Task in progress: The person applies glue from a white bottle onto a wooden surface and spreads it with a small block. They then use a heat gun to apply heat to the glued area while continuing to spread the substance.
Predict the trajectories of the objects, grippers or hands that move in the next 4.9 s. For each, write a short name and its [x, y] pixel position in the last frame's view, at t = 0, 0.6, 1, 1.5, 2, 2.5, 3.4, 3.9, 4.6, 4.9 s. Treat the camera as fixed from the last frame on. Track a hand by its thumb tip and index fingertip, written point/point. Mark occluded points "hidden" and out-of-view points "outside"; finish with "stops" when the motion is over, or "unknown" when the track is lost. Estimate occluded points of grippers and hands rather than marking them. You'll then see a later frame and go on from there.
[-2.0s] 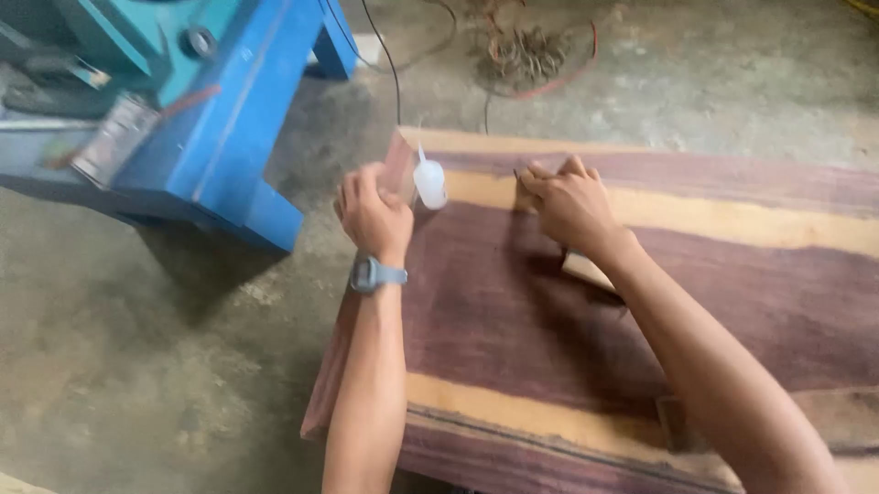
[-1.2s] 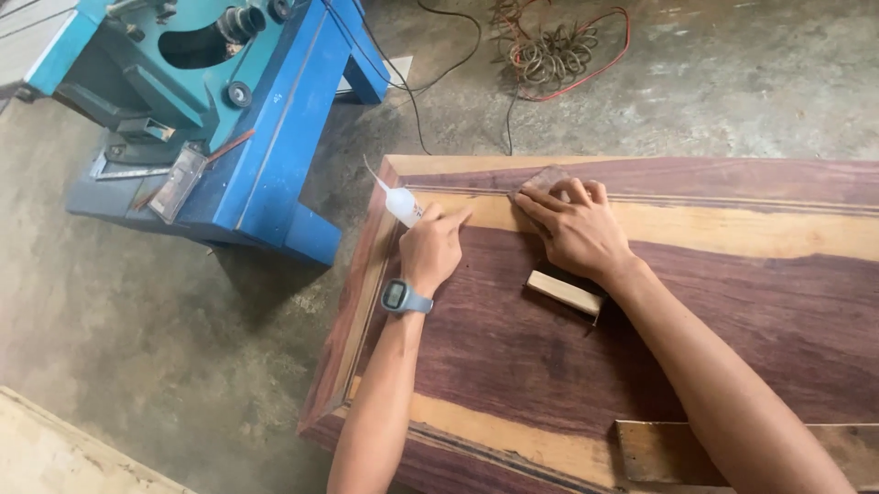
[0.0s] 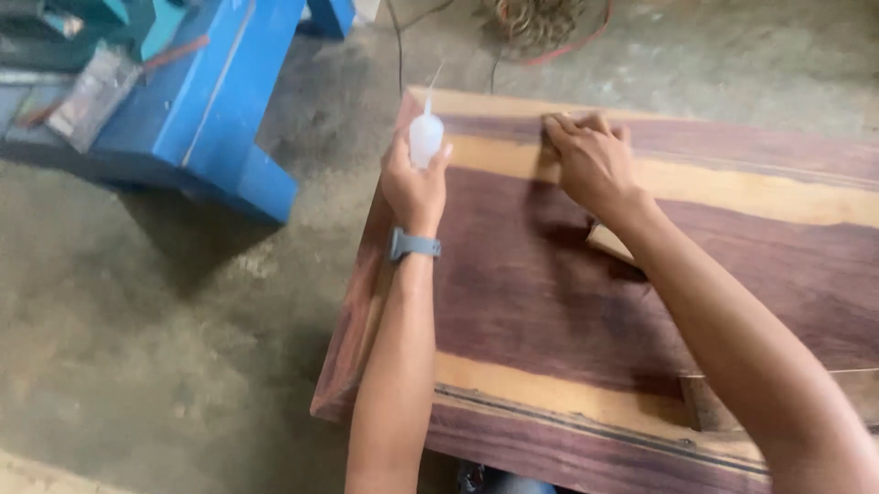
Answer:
white glue bottle with thin nozzle: [426, 139] [429, 139] [425, 136] [418, 130] [414, 131] [409, 127] [406, 134] [418, 144] stops
dark brown sandpaper piece: [566, 132] [561, 162] [557, 166] [556, 147] [557, 128] [525, 219] [519, 262] [675, 152] [672, 143] [670, 144]
left hand: [453, 144]/[414, 118] [455, 148]/[414, 124] [447, 143]/[407, 109] [445, 137]/[401, 123] [438, 134]/[397, 123] [434, 128]/[393, 120] [417, 138]/[398, 126] [426, 142]/[419, 139] [431, 149]/[416, 138] [432, 150]/[418, 138]
right hand: [559, 154]/[547, 121] [565, 186]/[549, 166] [554, 186]/[546, 174] [561, 170]/[550, 158] [556, 150]/[542, 120] [524, 248]/[506, 212] [523, 276]/[510, 254] [678, 191]/[665, 136] [664, 183]/[661, 126] [664, 183]/[660, 125]

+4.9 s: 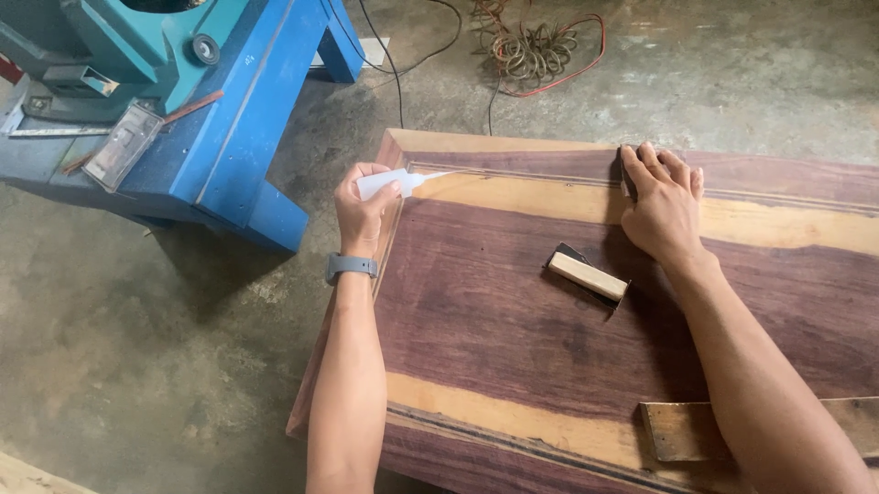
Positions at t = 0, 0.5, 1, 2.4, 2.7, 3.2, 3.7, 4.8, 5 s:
white glue bottle with thin nozzle: [387, 184] [389, 185] [389, 184] [387, 183] [376, 163] [395, 176] [396, 187] [406, 183] [406, 183]
dark brown sandpaper piece: [636, 167] [637, 168] [637, 168] [642, 168] [540, 206] [519, 195] [495, 157] [475, 152] [460, 149]
left hand: [400, 184]/[388, 174] [403, 185]/[390, 175] [402, 185]/[391, 175] [401, 182]/[388, 172] [387, 170]/[370, 149] [414, 184]/[393, 154] [408, 196]/[391, 150] [365, 190]/[374, 198] [364, 190]/[374, 198]
right hand: [633, 206]/[624, 150] [632, 210]/[625, 151] [635, 209]/[625, 151] [633, 197]/[627, 150] [536, 234]/[515, 199] [512, 234]/[496, 200] [497, 188]/[474, 166] [502, 170]/[457, 155] [486, 161]/[439, 150]

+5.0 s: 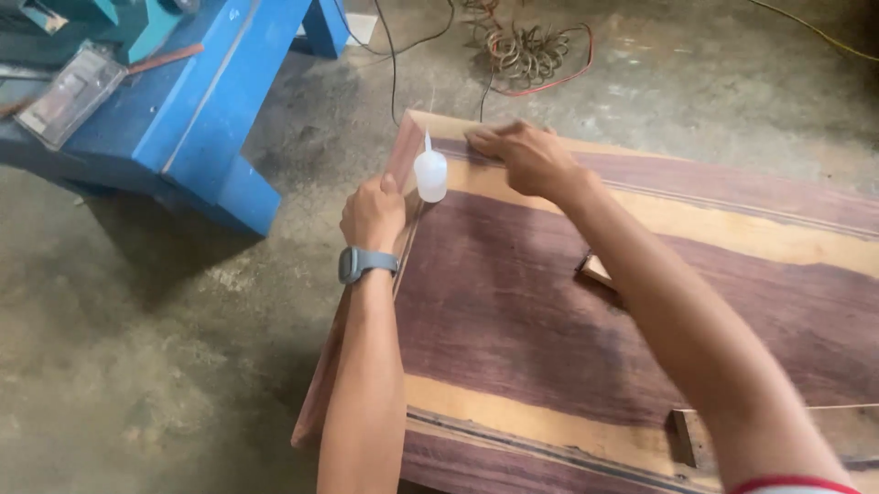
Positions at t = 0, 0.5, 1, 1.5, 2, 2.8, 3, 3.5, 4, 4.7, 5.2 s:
dark brown sandpaper piece: [492, 141] [508, 163] [540, 197] [532, 185] [493, 138] [507, 137] [519, 155] [536, 182] [523, 161] [480, 285] [480, 232]
left hand: [385, 176]/[390, 186] [381, 166]/[382, 157] [392, 173]/[387, 166] [393, 173]/[387, 166] [391, 172]/[389, 166] [388, 171]/[391, 162] [388, 170]/[395, 180] [389, 169]/[384, 161] [372, 173]/[367, 158] [498, 298]/[495, 274] [509, 246]/[514, 245]
right hand: [519, 157]/[468, 140] [510, 196]/[487, 170] [533, 231]/[513, 199] [526, 219]/[510, 178] [487, 154]/[476, 135] [520, 144]/[490, 122] [532, 163]/[509, 161] [554, 202]/[519, 178] [520, 190]/[501, 158] [789, 402]/[784, 340] [771, 297]/[757, 286]

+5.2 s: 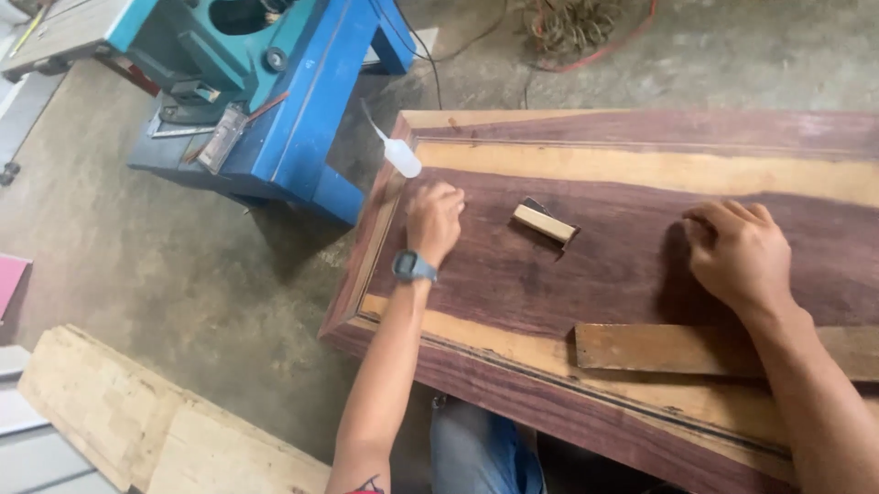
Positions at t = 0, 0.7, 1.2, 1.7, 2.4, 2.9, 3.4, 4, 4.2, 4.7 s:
dark brown sandpaper piece: [433, 192] [447, 192] [446, 201] [456, 143] [452, 133] [455, 147] [453, 139] [458, 149] [455, 146] [455, 140]
left hand: [457, 201]/[464, 201] [462, 208]/[472, 195] [462, 216]/[471, 203] [476, 145]/[476, 135] [473, 132]/[474, 125] [467, 156]/[480, 140] [477, 153]/[483, 137] [476, 161]/[482, 150] [479, 159]/[481, 148] [480, 155]/[478, 141]

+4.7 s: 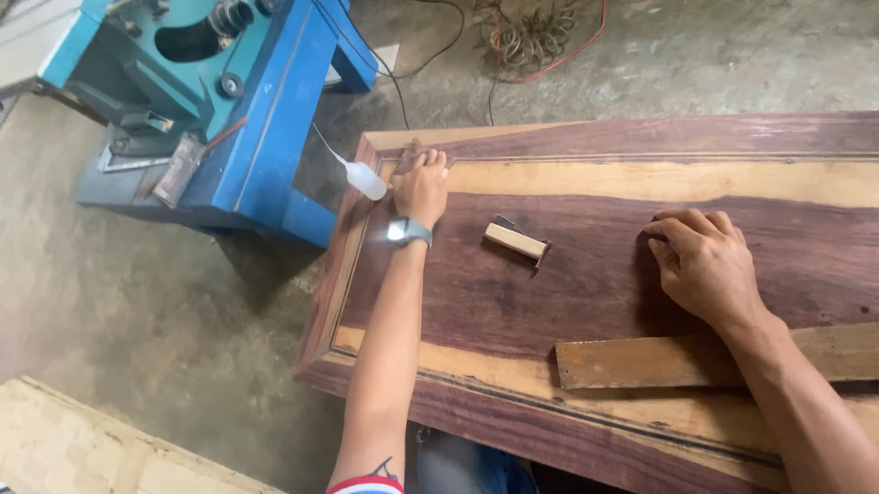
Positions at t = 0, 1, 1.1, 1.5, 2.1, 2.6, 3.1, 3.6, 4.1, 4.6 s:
dark brown sandpaper piece: [419, 156] [407, 163] [406, 154] [405, 155] [404, 152] [405, 153] [403, 158] [433, 164] [557, 211] [446, 159]
left hand: [445, 171]/[442, 157] [430, 161]/[423, 146] [433, 148]/[425, 149] [432, 149]/[425, 149] [424, 148]/[425, 155] [426, 158]/[429, 145] [419, 170]/[425, 150] [450, 169]/[463, 160] [520, 197]/[526, 191] [492, 207]/[487, 214]
right hand: [658, 244]/[647, 233] [655, 247]/[646, 235] [654, 247]/[645, 236] [655, 245]/[644, 233] [652, 245]/[642, 233] [654, 242]/[645, 232] [653, 247]/[645, 235] [652, 244]/[646, 231] [583, 219]/[576, 174] [443, 175]/[424, 162]

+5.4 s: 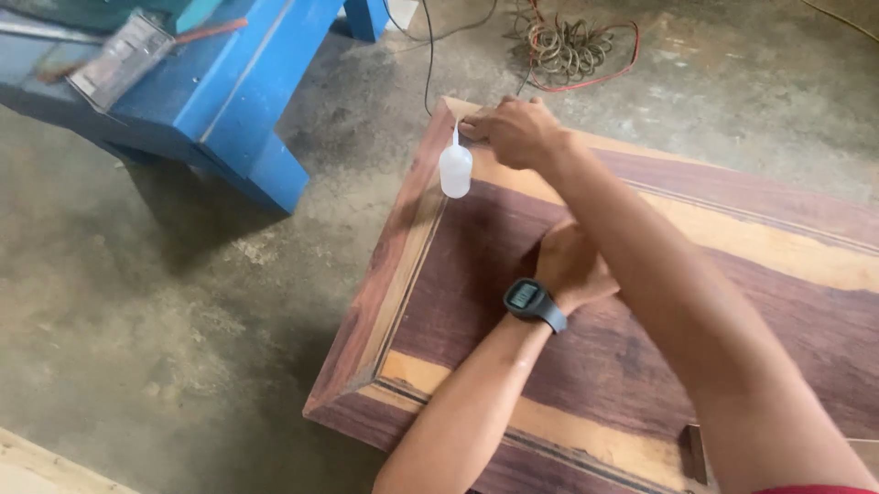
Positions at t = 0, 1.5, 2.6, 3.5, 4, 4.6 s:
dark brown sandpaper piece: [482, 125] [572, 171] [584, 188] [576, 175] [645, 194] [558, 163]
left hand: [619, 258]/[618, 263] [515, 183]/[521, 204] [510, 184]/[514, 200] [513, 181]/[520, 197] [508, 186]/[511, 200] [511, 183]/[518, 200]
right hand: [501, 140]/[468, 139] [567, 195]/[550, 166] [567, 217]/[563, 179] [558, 199]/[557, 167] [645, 208]/[620, 171] [538, 184]/[539, 144]

